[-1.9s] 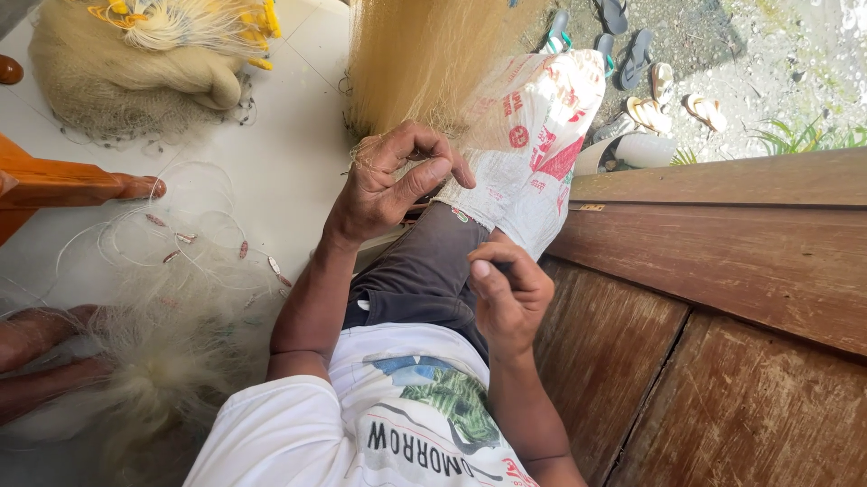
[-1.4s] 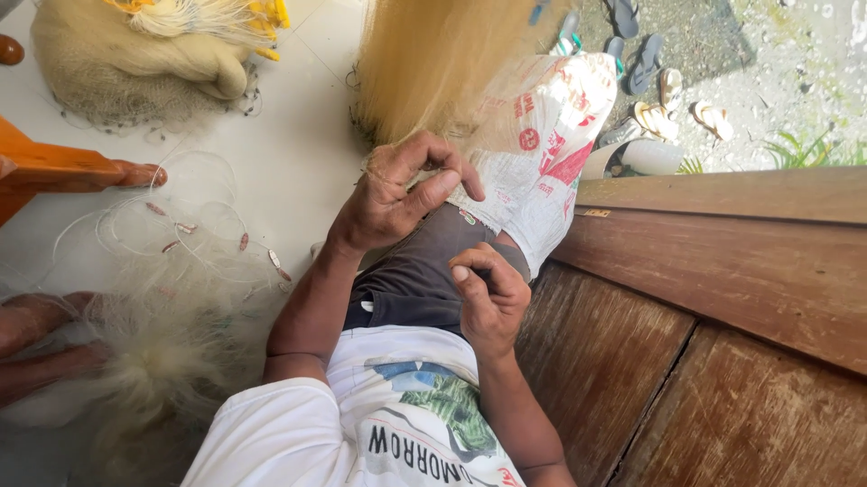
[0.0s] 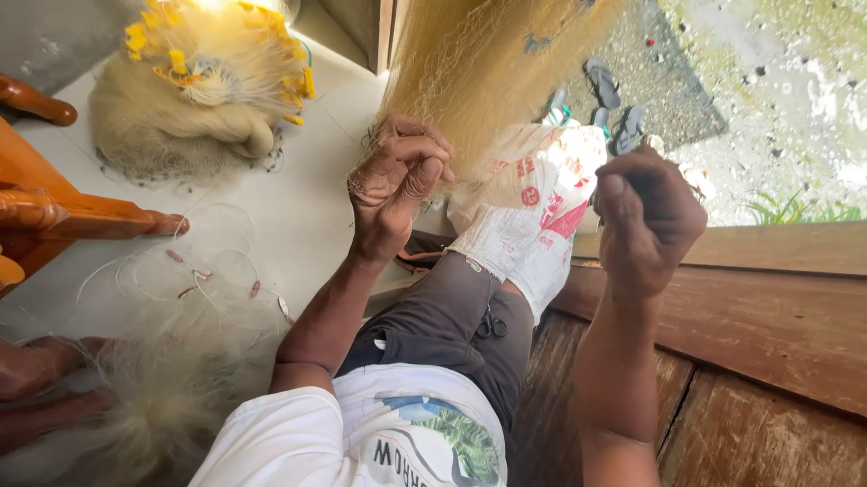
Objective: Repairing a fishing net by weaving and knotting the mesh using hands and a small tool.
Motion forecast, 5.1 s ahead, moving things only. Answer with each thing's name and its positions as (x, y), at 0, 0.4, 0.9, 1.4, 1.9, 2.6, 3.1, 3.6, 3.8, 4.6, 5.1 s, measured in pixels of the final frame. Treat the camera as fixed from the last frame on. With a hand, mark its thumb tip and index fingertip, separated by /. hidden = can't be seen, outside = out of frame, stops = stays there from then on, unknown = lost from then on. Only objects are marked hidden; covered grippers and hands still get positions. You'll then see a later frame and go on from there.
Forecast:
golden mesh fishing net: (461, 77) (470, 76) (472, 99) (470, 100) (468, 105) (469, 121) (467, 123) (474, 102) (467, 98) (477, 57) (496, 43)
small dark netting needle: hidden hidden hidden hidden hidden hidden hidden (512, 291) (515, 295) (524, 321) (526, 245)
left hand: (435, 164)/(446, 161) (430, 146)/(441, 148) (453, 191)/(459, 195) (471, 178)/(438, 172) (459, 183)/(424, 183) (480, 224)/(443, 235) (478, 222)/(440, 235) (490, 190)/(504, 166) (479, 180)/(489, 165) (455, 190)/(461, 182) (457, 147)/(482, 157)
right hand: (617, 176)/(602, 172) (604, 162)/(588, 160) (486, 300)/(479, 298) (446, 279)/(439, 281) (469, 286)/(462, 283) (462, 299)/(452, 298) (470, 302)/(459, 298) (490, 274)/(481, 271) (492, 277)/(484, 274) (493, 307)/(488, 299) (501, 237)/(503, 220)

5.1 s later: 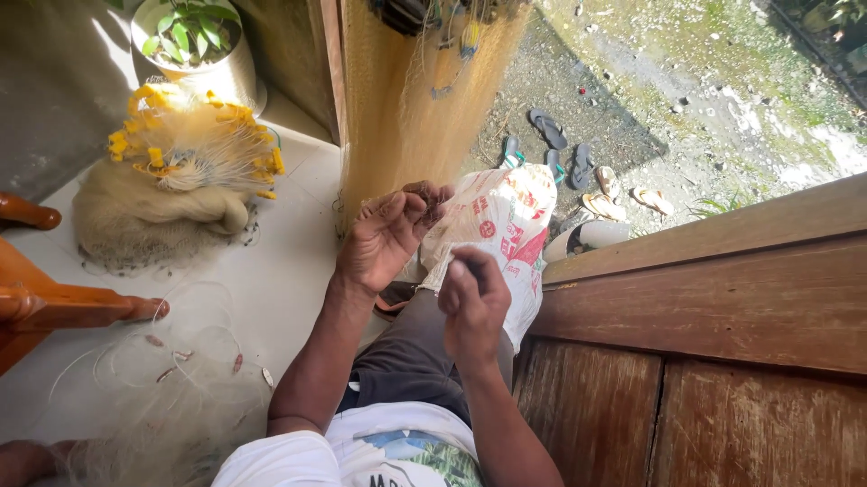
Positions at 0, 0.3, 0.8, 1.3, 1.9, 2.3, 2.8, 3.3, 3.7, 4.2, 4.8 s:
small dark netting needle: (474, 273) (445, 249) hidden hidden hidden hidden hidden hidden (471, 318) (407, 327) (517, 180)
left hand: (401, 194)/(423, 201) (401, 202)/(421, 215) (346, 192)/(396, 176) (364, 210)/(361, 218) (405, 213)/(384, 207) (411, 217)/(426, 207) (421, 205)/(436, 205) (422, 216)/(423, 216) (418, 221)/(422, 222) (424, 246)/(417, 233) (394, 195)/(400, 211)
right hand: (450, 268)/(452, 254) (402, 241)/(418, 220) (423, 287)/(422, 291) (429, 281)/(430, 286) (431, 284)/(430, 289) (434, 281)/(436, 285) (430, 283)/(431, 283) (440, 279)/(439, 280) (446, 309)/(442, 300) (396, 317)/(386, 289) (507, 191)/(496, 157)

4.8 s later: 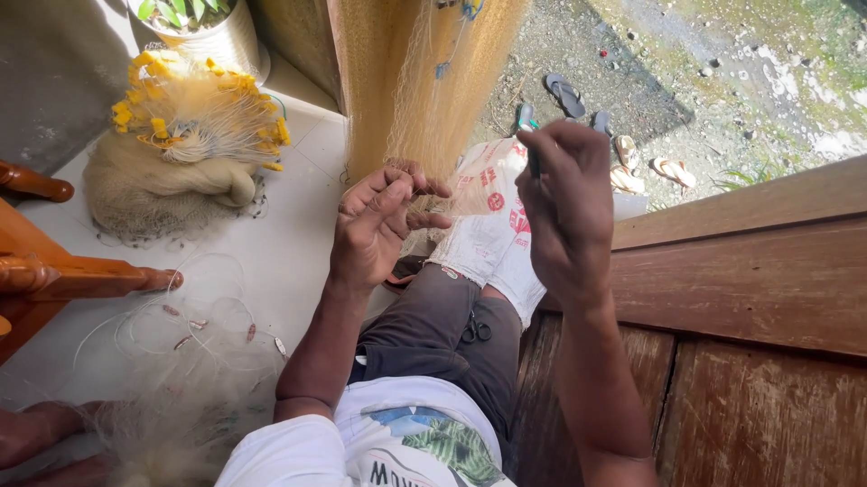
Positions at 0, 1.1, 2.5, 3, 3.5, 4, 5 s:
golden mesh fishing net: (417, 88) (399, 100) (410, 108) (410, 109) (407, 112) stops
small dark netting needle: (534, 162) (438, 188) (443, 200) (454, 205) (459, 219) (440, 191) (514, 190)
left hand: (400, 180)/(407, 196) (422, 178)/(431, 178) (425, 195)/(425, 202) (426, 196)/(428, 201) (422, 195)/(424, 201) (434, 189)/(438, 188) (422, 183)/(428, 189)
right hand: (522, 174)/(511, 137) (437, 189)/(432, 155) (449, 199)/(441, 194) (459, 203)/(446, 200) (445, 200)/(439, 196) (444, 189)/(450, 168) (493, 174)/(490, 164)

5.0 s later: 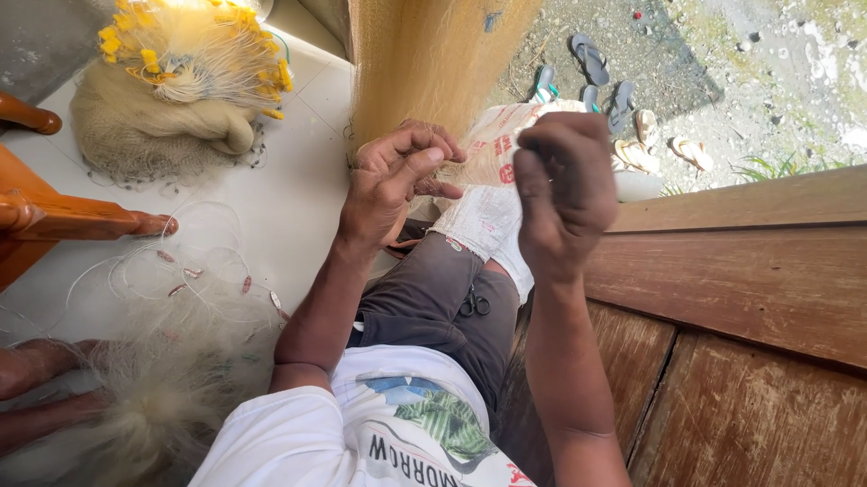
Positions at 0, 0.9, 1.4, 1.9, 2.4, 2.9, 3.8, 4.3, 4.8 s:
golden mesh fishing net: (431, 70) (431, 75) (432, 73) (427, 80) (421, 82) (425, 80) (423, 87) stops
small dark netting needle: (549, 165) (492, 186) (487, 174) (502, 190) (479, 192) (479, 188) (481, 183) (477, 186) (472, 190)
left hand: (441, 149)/(446, 156) (429, 144)/(419, 145) (432, 163)/(427, 132) (431, 161)/(439, 153) (416, 162)/(425, 159) (426, 164)/(418, 155) (419, 166)/(399, 164) (407, 170)/(383, 168) (422, 176)/(389, 175)
right hand: (527, 145)/(524, 133) (461, 168)/(468, 149) (451, 160)/(457, 147) (451, 170)/(470, 136) (444, 166)/(440, 169) (433, 166)/(435, 167) (469, 169)/(463, 160) (468, 169)/(471, 163) (430, 184)/(440, 164)

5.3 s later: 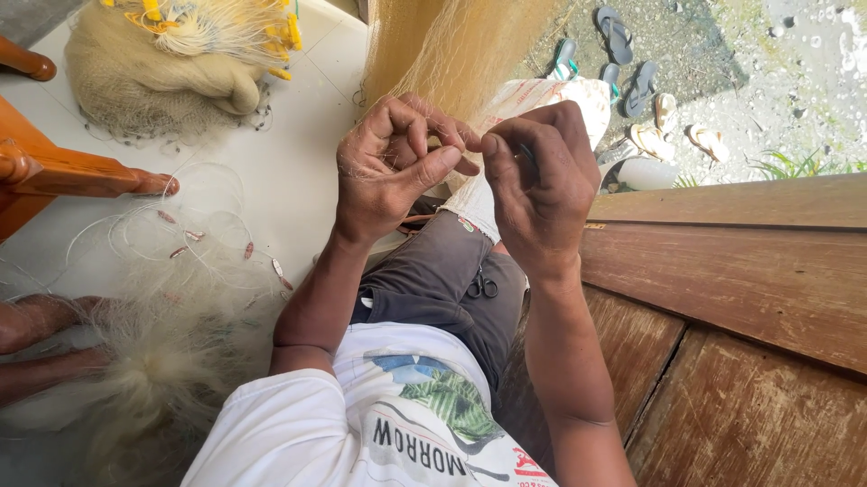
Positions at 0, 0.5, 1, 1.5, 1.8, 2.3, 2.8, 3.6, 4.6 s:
golden mesh fishing net: (447, 57) (446, 55) (450, 59) (453, 61) (456, 62) (460, 65) (461, 72) (458, 88) (468, 83)
small dark netting needle: (528, 161) (539, 167) (562, 178) (580, 172) (590, 173) (597, 178) (540, 272) (460, 277) (451, 250)
left hand: (452, 159)/(417, 153) (438, 145)/(400, 151) (442, 157)/(409, 153) (446, 162)/(414, 155) (448, 162)/(416, 155) (452, 168)/(420, 157) (461, 169)/(444, 146) (460, 175)/(463, 166) (467, 142)/(491, 118)
right hand: (486, 138)/(490, 135) (510, 143)/(517, 136) (531, 143)/(535, 152) (545, 136)/(551, 137) (554, 141)/(560, 140) (560, 149)/(567, 146) (503, 254)/(505, 246) (443, 251)/(433, 251) (431, 233)/(428, 224)

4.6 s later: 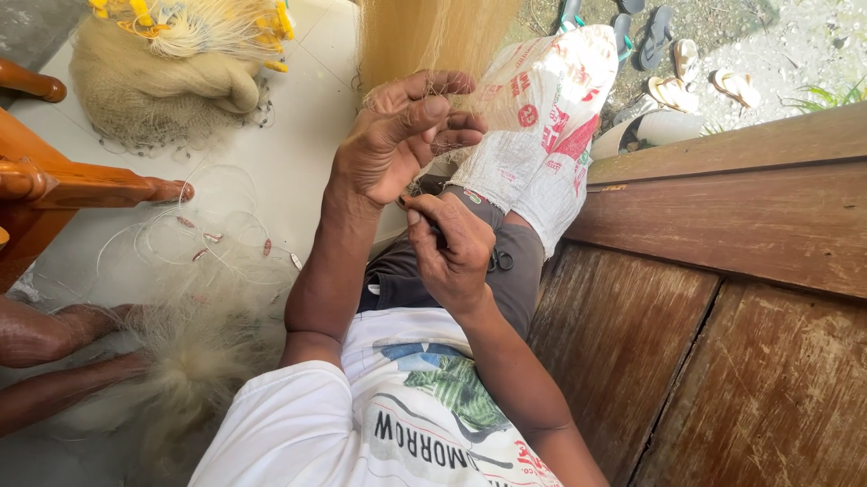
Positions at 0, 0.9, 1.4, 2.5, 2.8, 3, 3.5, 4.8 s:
golden mesh fishing net: (431, 46) (425, 54) (405, 52) (396, 45) (395, 44) (403, 44) (394, 46) (392, 48)
small dark netting needle: (433, 227) (470, 235) (520, 125) (418, 229) (392, 255) (427, 233) (445, 162) (500, 175)
left hand: (436, 110)/(463, 83) (426, 100)/(427, 94) (412, 106)/(413, 99) (416, 121)/(421, 110) (411, 119)/(417, 110) (409, 117)/(415, 109) (405, 126)/(411, 118) (403, 121)/(407, 119)
right hand: (411, 212)/(406, 202) (444, 221)/(447, 199) (534, 139)/(510, 114) (419, 129)/(412, 127) (383, 272)/(377, 282) (436, 237)/(440, 222) (441, 167)/(452, 145) (473, 170)/(462, 157)

